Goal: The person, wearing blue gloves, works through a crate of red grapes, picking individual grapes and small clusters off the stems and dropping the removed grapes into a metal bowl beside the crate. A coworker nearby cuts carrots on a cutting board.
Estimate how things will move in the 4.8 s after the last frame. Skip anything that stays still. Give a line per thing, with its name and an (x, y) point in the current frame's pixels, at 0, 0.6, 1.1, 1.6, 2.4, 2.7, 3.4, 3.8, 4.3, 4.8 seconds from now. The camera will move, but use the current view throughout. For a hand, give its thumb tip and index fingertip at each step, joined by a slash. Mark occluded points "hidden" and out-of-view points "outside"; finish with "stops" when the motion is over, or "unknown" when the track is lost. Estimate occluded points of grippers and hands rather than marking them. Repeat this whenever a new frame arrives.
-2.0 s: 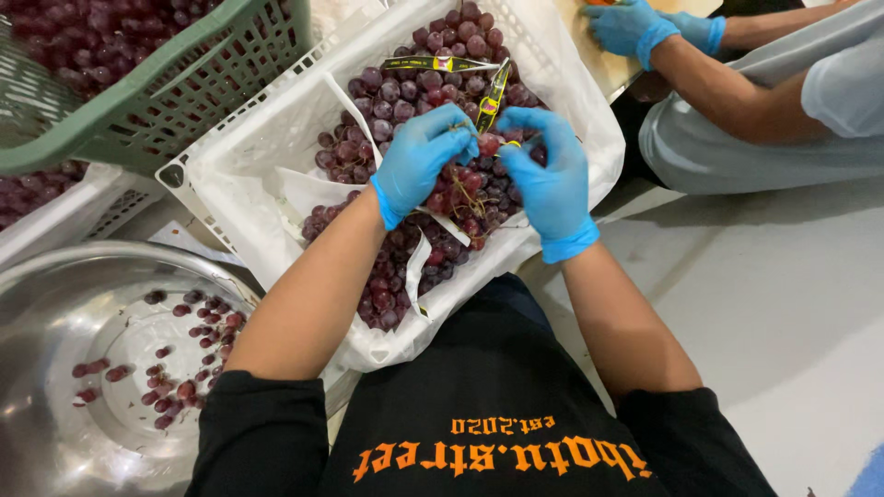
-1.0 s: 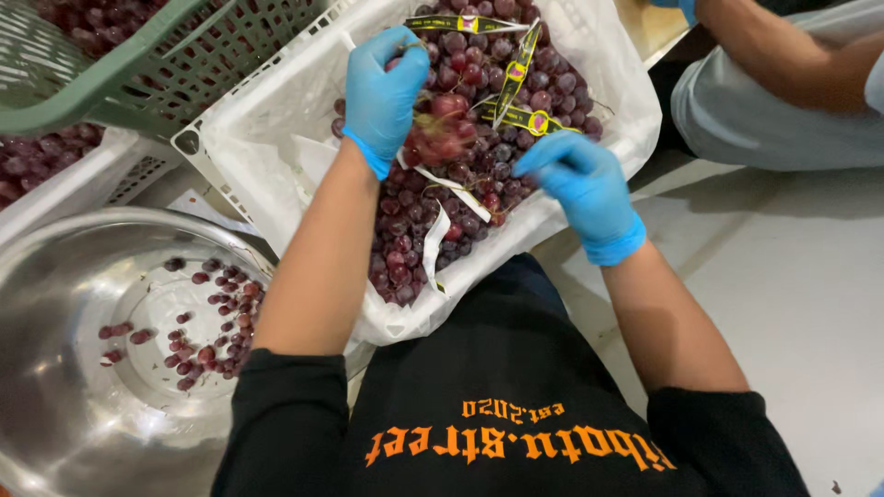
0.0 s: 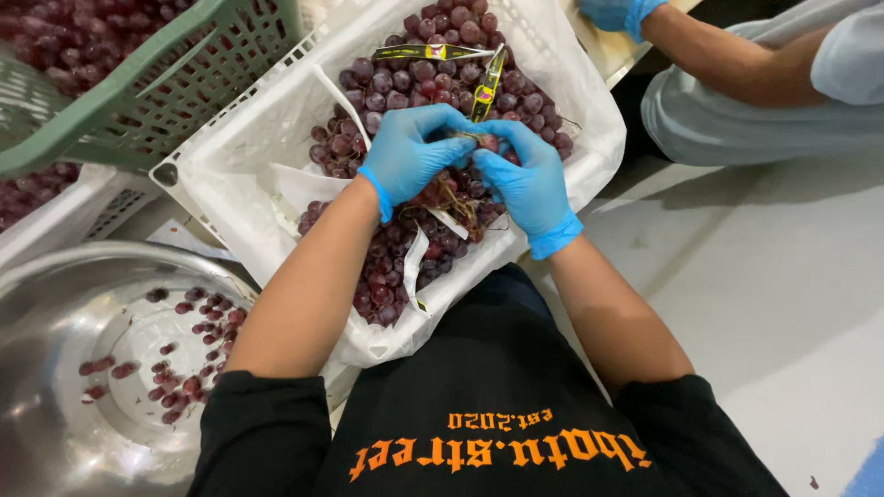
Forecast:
red grape bunch on stem: (459, 191) (477, 204) (473, 215) (431, 188) (470, 189) (456, 182) (459, 198) (458, 204) (477, 205) (461, 196)
handful of loose red grapes: hidden hidden hidden (552, 167) hidden hidden hidden hidden hidden (569, 144)
left hand: (472, 145)/(478, 132) (495, 175)/(485, 163) (500, 195)/(504, 184) (447, 139)/(437, 133) (447, 131)/(474, 123) (438, 157)/(465, 139) (456, 182)/(454, 158) (470, 171)/(461, 155) (483, 178)/(485, 177) (474, 144)/(469, 137)
right hand: (478, 156)/(476, 130) (501, 175)/(502, 161) (510, 195)/(513, 194) (577, 131)/(543, 146) (501, 181)/(495, 157) (487, 191)/(488, 165) (481, 177)/(482, 164) (475, 177)/(477, 162) (500, 177)/(502, 169) (606, 115)/(578, 115)

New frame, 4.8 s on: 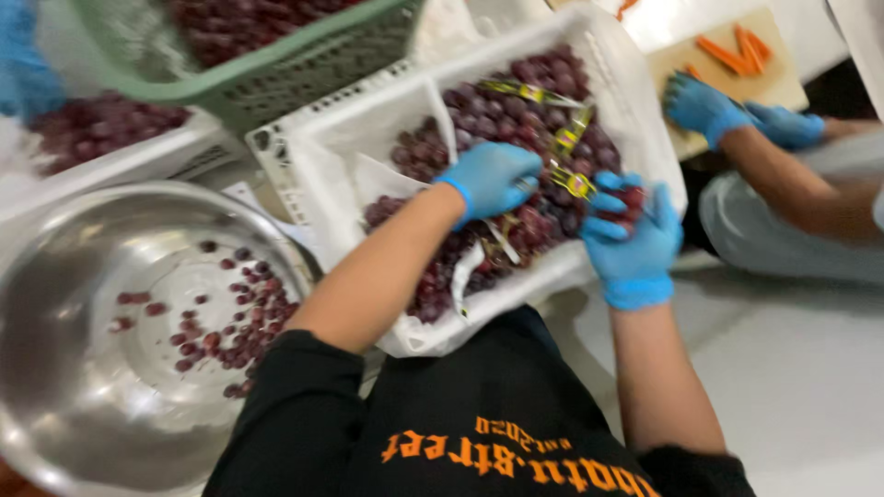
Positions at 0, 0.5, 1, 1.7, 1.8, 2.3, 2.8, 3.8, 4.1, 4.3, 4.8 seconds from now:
red grape bunch on stem: (517, 225) (511, 193) (511, 193) (511, 193) (511, 193) (511, 193) (525, 228) (531, 237) (526, 245) (525, 248) (537, 244)
handful of loose red grapes: (624, 204) (600, 195) (503, 151) (460, 98) (379, 14) hidden hidden hidden hidden hidden hidden
left hand: (533, 183)/(530, 177) (547, 159)/(575, 136) (497, 113)/(522, 109) (447, 32)/(468, 41) outside (479, 100)/(455, 90) (489, 242)/(492, 223) (513, 235)/(529, 209) (509, 235)/(515, 220) (510, 235)/(515, 225) (522, 227)/(527, 215)
right hand: (666, 186)/(639, 180) (616, 168)/(600, 172) (492, 174)/(504, 103) (483, 205)/(512, 108) (509, 198)/(533, 128) (541, 241)/(543, 211) (530, 247)/(532, 225) (520, 236)/(527, 216) (513, 238)/(517, 222) (513, 240)/(516, 228) (524, 225)/(522, 222)

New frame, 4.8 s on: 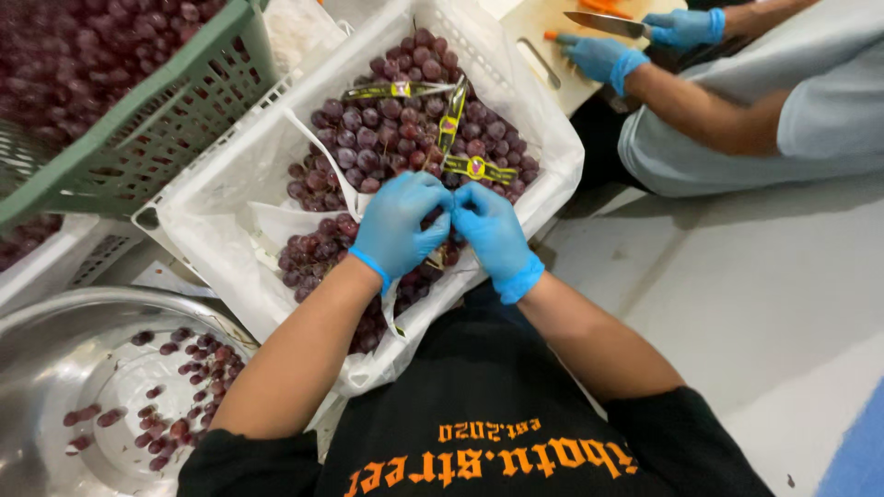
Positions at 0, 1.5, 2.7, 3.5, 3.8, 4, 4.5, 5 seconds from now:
red grape bunch on stem: (447, 242) (411, 210) (431, 231) (442, 246) (445, 256) (440, 258) (427, 226) (426, 239)
handful of loose red grapes: hidden hidden hidden (469, 217) (468, 227) (467, 226) (504, 189) hidden
left hand: (446, 219)/(446, 207) (389, 172)/(387, 167) (433, 217)/(425, 207) (457, 237)/(452, 227) (452, 238)/(446, 234) (449, 231)/(445, 225) (430, 204)/(428, 195) (448, 222)/(447, 214)
right hand: (453, 214)/(450, 211) (457, 229)/(456, 216) (458, 233)/(458, 216) (466, 234)/(469, 223) (465, 244)/(464, 232) (461, 234)/(463, 224) (488, 207)/(488, 201) (455, 227)/(457, 210)

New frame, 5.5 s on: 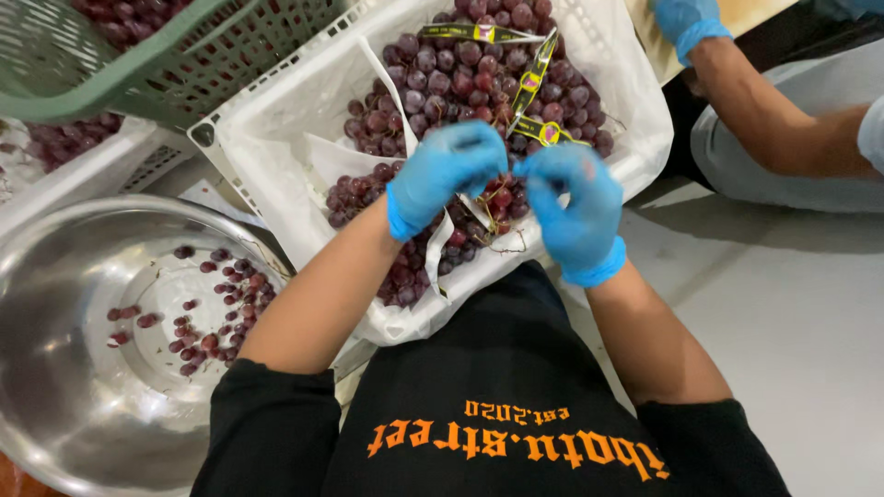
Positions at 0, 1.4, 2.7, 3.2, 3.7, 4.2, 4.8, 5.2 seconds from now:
red grape bunch on stem: (490, 200) (487, 214) (483, 202) (491, 221) (484, 197) (485, 208) stops
handful of loose red grapes: hidden (509, 206) hidden hidden (545, 178) hidden hidden hidden
left hand: (492, 151)/(501, 157) (483, 208)/(483, 198) (475, 184)/(466, 176) (495, 196)/(490, 193) (483, 170)/(477, 170) (491, 187)/(486, 190) (493, 182)/(491, 182) (492, 179)/(486, 173)
right hand: (520, 177)/(527, 171) (495, 211)/(498, 193) (495, 202)/(506, 179) (504, 196)/(512, 190) (546, 175)/(535, 167) (506, 200)/(510, 182) (508, 198)/(503, 176) (494, 189)/(497, 176)

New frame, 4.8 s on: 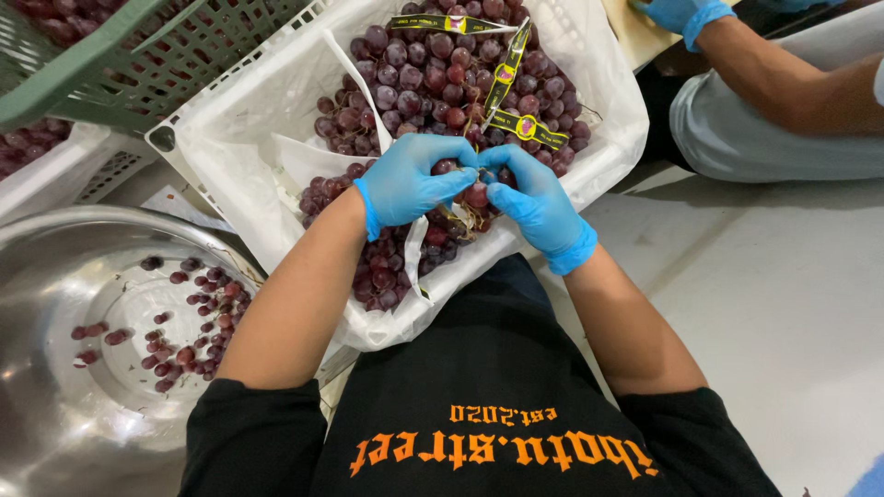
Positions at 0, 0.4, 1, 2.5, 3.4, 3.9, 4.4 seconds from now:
red grape bunch on stem: (467, 204) (462, 207) (449, 162) (469, 220) (433, 195) stops
handful of loose red grapes: hidden hidden hidden hidden (397, 119) (334, 91) hidden
left hand: (472, 178)/(470, 178) (471, 175)/(465, 168) (441, 137)/(434, 140) (476, 179)/(476, 177) (370, 69)/(420, 79) (258, 51)/(295, 19) unknown
right hand: (489, 193)/(482, 171) (473, 185)/(476, 171) (546, 161)/(540, 151) (491, 175)/(494, 177) (469, 109)/(462, 90) (417, 133)/(386, 85) (499, 168)/(492, 169)

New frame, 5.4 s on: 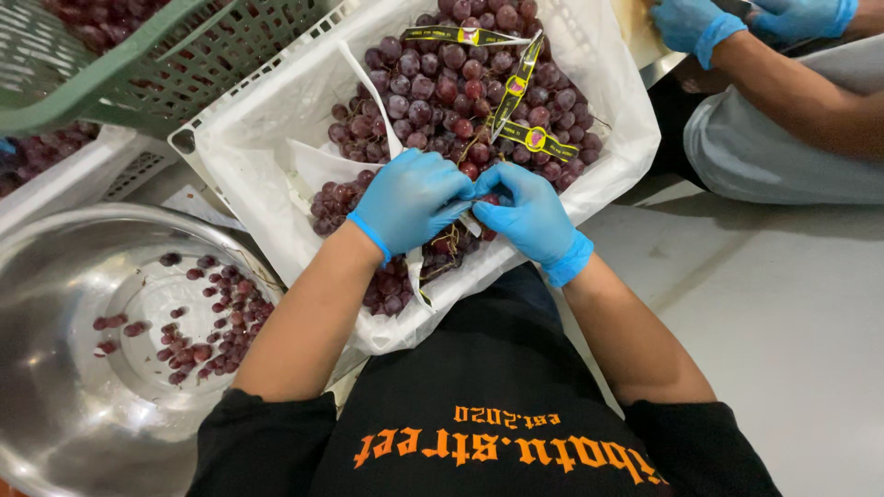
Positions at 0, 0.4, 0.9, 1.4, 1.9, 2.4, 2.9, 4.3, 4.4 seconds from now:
red grape bunch on stem: (459, 228) (461, 238) (448, 182) (458, 197) (453, 195) (459, 189) (453, 190) (387, 154) (387, 154)
left hand: (466, 209)/(459, 198) (470, 226)/(474, 216) (429, 163)/(436, 154) (459, 190)/(454, 166) (458, 184)/(453, 165) (458, 186)/(457, 173) (449, 184)/(441, 181) (408, 187)/(435, 169) (419, 164)/(465, 165)
right hand: (475, 208)/(475, 195) (481, 228)/(474, 225) (528, 180)/(518, 169) (465, 180)/(471, 165) (468, 169)/(470, 161) (470, 176)/(472, 159) (455, 189)/(458, 173) (466, 222)/(456, 211) (443, 232)/(428, 201)

